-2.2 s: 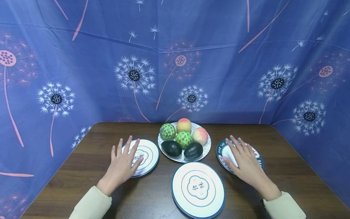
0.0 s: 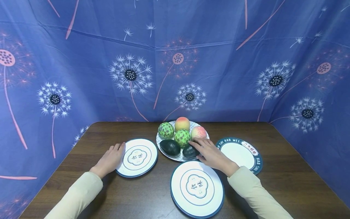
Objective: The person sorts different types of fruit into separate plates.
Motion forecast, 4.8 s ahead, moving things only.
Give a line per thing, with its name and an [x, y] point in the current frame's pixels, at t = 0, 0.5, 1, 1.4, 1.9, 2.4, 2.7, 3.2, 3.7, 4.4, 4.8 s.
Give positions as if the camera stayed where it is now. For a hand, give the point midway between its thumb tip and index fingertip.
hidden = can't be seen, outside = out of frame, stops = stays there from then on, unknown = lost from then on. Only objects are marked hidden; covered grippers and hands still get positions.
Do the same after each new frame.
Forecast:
dark green avocado: [191, 150] [192, 150] [191, 150] [188, 146] [177, 145] [169, 144] [162, 146] [149, 152] [139, 155] [133, 158] [132, 158]
right hand: [196, 151] [196, 151] [196, 151] [193, 147] [182, 145] [172, 144] [164, 146] [152, 153] [142, 156] [135, 159] [133, 160]

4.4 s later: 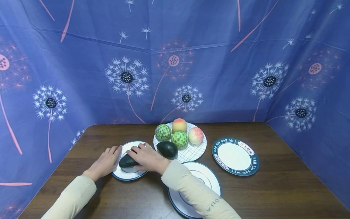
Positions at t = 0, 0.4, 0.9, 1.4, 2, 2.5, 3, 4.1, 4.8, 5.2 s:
right hand: [132, 161] [130, 162] [132, 162] [133, 163] [136, 159] [147, 151] [159, 148] [165, 151] [165, 150] [161, 148]

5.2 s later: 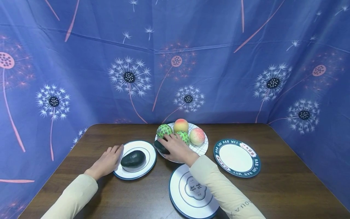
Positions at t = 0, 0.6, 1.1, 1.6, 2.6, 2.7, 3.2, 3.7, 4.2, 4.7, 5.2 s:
dark green avocado: [164, 147] [154, 145] [148, 144] [144, 145] [141, 147] stops
left hand: [123, 154] [123, 153] [123, 153] [124, 153] [123, 153] [123, 154] [123, 154] [123, 153] [123, 153] [124, 151] [128, 144]
right hand: [163, 148] [154, 146] [147, 146] [145, 147] [143, 148] [142, 148] [141, 148] [143, 148] [150, 146] [163, 145] [178, 148]

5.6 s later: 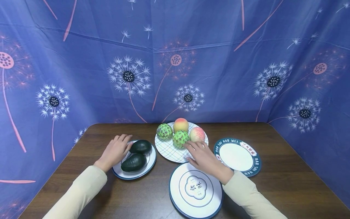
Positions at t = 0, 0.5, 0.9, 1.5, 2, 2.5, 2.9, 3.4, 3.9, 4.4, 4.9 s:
left hand: [134, 140] [143, 137] [151, 135] [160, 131] [163, 129] [167, 131] [170, 131] [170, 132] [170, 134] stops
right hand: [189, 153] [201, 161] [207, 168] [210, 172] [210, 175] unknown

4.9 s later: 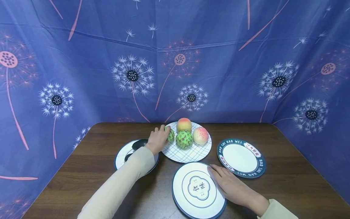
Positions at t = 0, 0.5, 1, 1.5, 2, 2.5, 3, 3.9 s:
green spotted custard apple: [167, 134] [170, 133] [173, 132] [182, 139] [192, 151] [200, 164] [201, 171] [202, 171]
left hand: [172, 135] [174, 134] [178, 133] [188, 141] [197, 155] [205, 168] [206, 175] [207, 175]

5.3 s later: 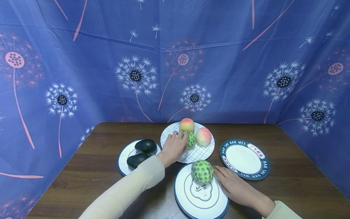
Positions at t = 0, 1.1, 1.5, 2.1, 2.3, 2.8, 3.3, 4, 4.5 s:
green spotted custard apple: [188, 140] [187, 139] [188, 139] [186, 140] [186, 140] [186, 141] [186, 149] [184, 158] [182, 164]
left hand: [191, 141] [194, 140] [194, 140] [193, 142] [192, 142] [191, 143] [192, 152] [190, 161] [188, 167]

